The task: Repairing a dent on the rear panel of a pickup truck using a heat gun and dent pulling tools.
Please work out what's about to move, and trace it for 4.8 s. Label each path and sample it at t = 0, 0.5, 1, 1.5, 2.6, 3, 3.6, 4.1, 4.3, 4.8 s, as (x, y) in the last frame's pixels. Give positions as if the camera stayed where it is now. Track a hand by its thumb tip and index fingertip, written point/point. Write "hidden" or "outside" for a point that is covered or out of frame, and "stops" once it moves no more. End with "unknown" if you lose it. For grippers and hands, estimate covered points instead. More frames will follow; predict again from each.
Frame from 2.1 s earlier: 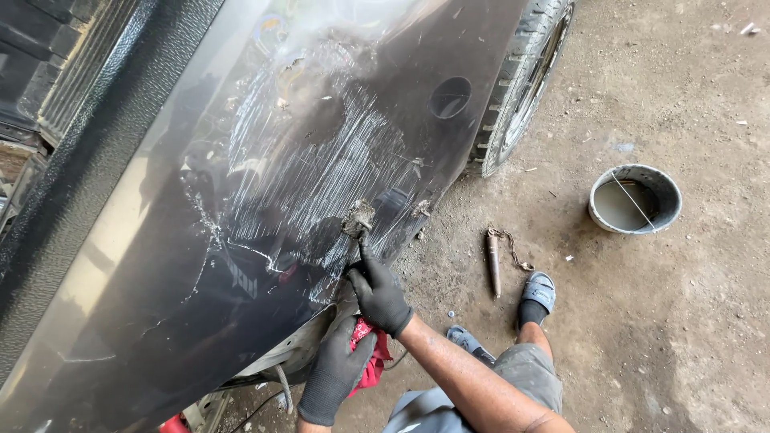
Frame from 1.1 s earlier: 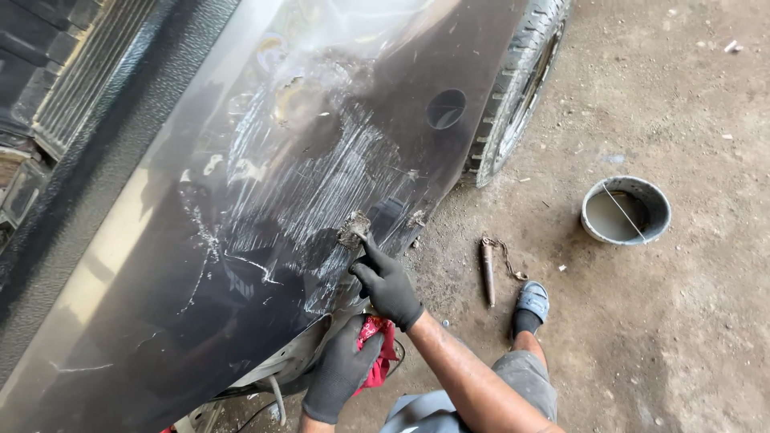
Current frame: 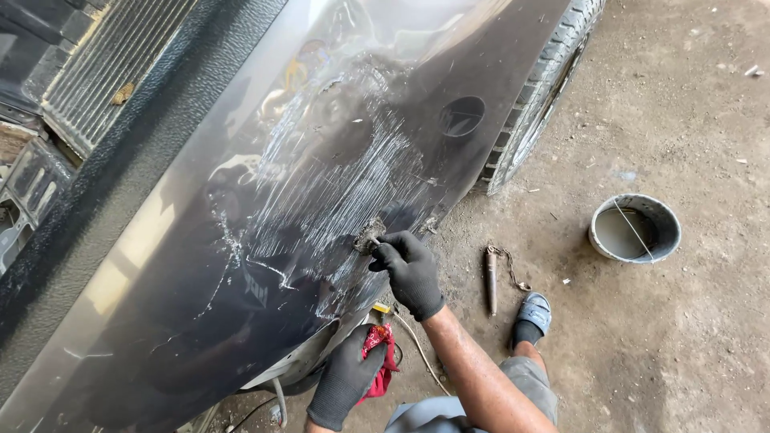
red cloth rag: (381, 358) (392, 357) (393, 364) (390, 363) (392, 368) (393, 368) (396, 364) (394, 360) stops
left hand: (384, 345)/(378, 337) (396, 343)/(389, 333) (394, 348)/(389, 338) (393, 347)/(387, 340) (394, 355)/(389, 346) (397, 353)/(393, 344) (399, 353)/(390, 337) (397, 350)/(387, 329) stops
right hand: (382, 244)/(379, 242) (390, 257)/(392, 256) (385, 240)/(383, 243) (385, 241)/(386, 241) (375, 246)/(370, 253) (379, 251)/(379, 227) (372, 255)/(382, 223) (367, 262)/(372, 218) (368, 255)/(368, 227) (383, 225)/(391, 240)

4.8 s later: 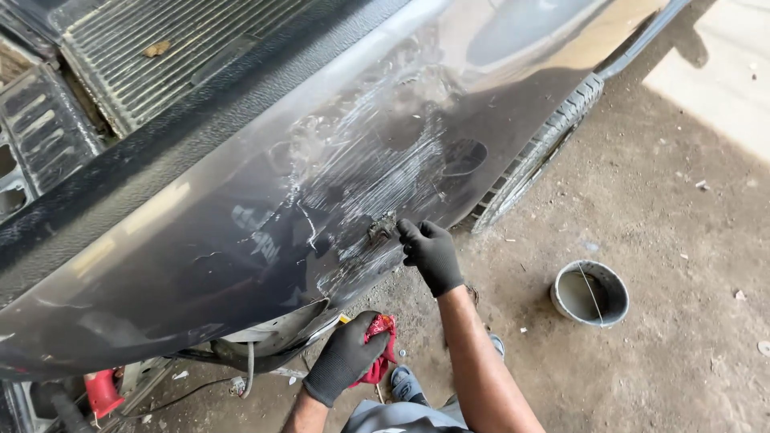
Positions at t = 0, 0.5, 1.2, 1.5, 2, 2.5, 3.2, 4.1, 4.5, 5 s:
red cloth rag: (380, 349) (381, 334) (391, 265) (375, 243) (403, 312) (402, 314) (300, 343) (343, 297) (330, 292) (328, 294)
left hand: (386, 336)/(381, 321) (384, 318)/(374, 300) (379, 238)/(372, 234) (378, 234)/(369, 232) (378, 295)/(379, 278) (422, 318)/(368, 284) (369, 224)/(371, 205) (352, 216)/(355, 203) (348, 207)/(345, 194) (349, 213)/(346, 197)
right hand: (403, 221)/(404, 237) (389, 220)/(385, 231) (382, 226)/(375, 242) (382, 225)/(378, 245) (397, 260)/(385, 269) (398, 279)/(382, 295) (406, 257)/(397, 249) (383, 263)/(389, 231) (377, 271)/(385, 233) (366, 282)/(382, 244)

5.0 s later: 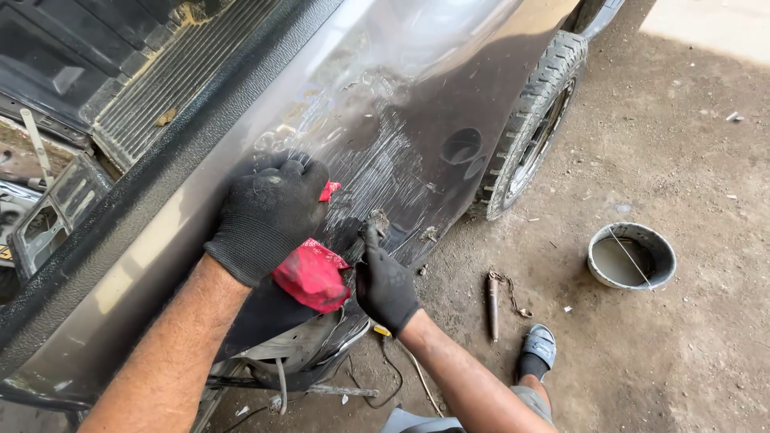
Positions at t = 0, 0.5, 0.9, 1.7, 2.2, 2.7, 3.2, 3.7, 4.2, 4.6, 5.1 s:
red cloth rag: (312, 274) (309, 274) (310, 276) (309, 274) (303, 277) (369, 292) (353, 360) (268, 398) (322, 351) outside (95, 398)
left hand: (319, 194)/(312, 178) (314, 199)/(306, 184) (319, 195)/(308, 183) (325, 196)/(315, 175) (322, 196)/(308, 177) (381, 291)/(371, 268) (343, 304)/(351, 308) (330, 328)/(316, 316) (314, 324)/(320, 321) (59, 394)/(20, 379) (31, 239)/outside
right hand: (362, 268)/(370, 227) (371, 250)/(372, 216) (376, 242)/(377, 215) (399, 247)/(394, 243) (407, 245)/(394, 234) (397, 307)/(377, 282) (392, 313)/(363, 297) (360, 350)/(342, 304) (359, 339)/(337, 315) (414, 294)/(407, 296) (422, 304)/(415, 301)

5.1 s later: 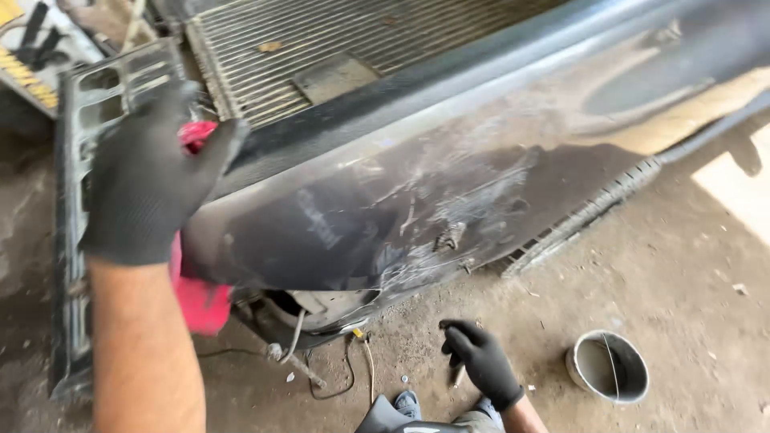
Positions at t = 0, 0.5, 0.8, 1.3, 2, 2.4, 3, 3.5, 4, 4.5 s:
red cloth rag: (199, 289) (184, 249) stops
left hand: (236, 131)/(191, 106) (441, 302)/(430, 289) (445, 266)/(442, 271) (498, 287)/(499, 284) (481, 266)/(482, 263) (505, 268)/(498, 263) (501, 283)/(498, 284) (511, 288)/(517, 294) (508, 292)/(512, 294) (490, 300)/(492, 300)
right hand: (450, 332)/(439, 326) (454, 304)/(431, 294) (473, 310)/(439, 278) (525, 281)/(510, 296) (523, 302)/(519, 318) (521, 263)/(498, 263) (539, 290)/(512, 289) (531, 279)/(547, 300) (526, 280)/(528, 289) (508, 282)/(503, 299)

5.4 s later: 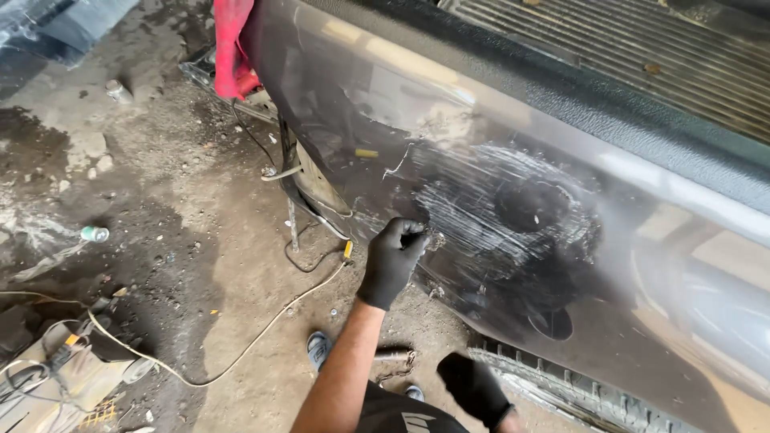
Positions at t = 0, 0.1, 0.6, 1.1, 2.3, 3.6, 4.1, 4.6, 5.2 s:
left hand: (425, 239)/(421, 233) (427, 236)/(420, 232) (425, 230)/(413, 228) (418, 231)/(413, 227) (421, 250)/(420, 247) (415, 235)/(414, 253) (425, 251)/(412, 252) (436, 255)/(419, 249) (435, 249)/(420, 249)
right hand: (447, 378)/(442, 372) (444, 392)/(437, 386) (448, 390)/(442, 388) (452, 389)/(446, 387) (414, 267)/(414, 251) (447, 324)/(436, 325) (440, 344)/(431, 339) (421, 345)/(414, 347) (428, 344)/(420, 346)

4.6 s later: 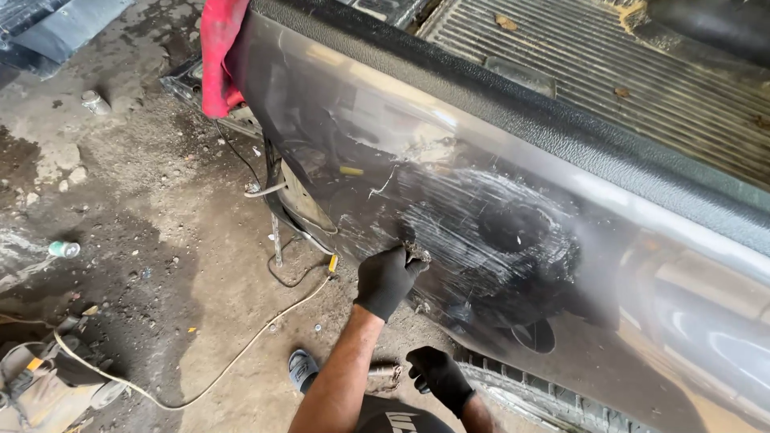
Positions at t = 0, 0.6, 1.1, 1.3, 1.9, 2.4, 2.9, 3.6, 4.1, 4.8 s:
right hand: (414, 355)/(406, 357) (421, 354)/(413, 355) (426, 352)/(418, 353) (408, 343)/(403, 344) (428, 359)/(420, 358) (417, 356)/(410, 357) (419, 358)/(412, 360) (425, 360)/(418, 363) (428, 360)/(421, 364) (436, 362)/(428, 365)

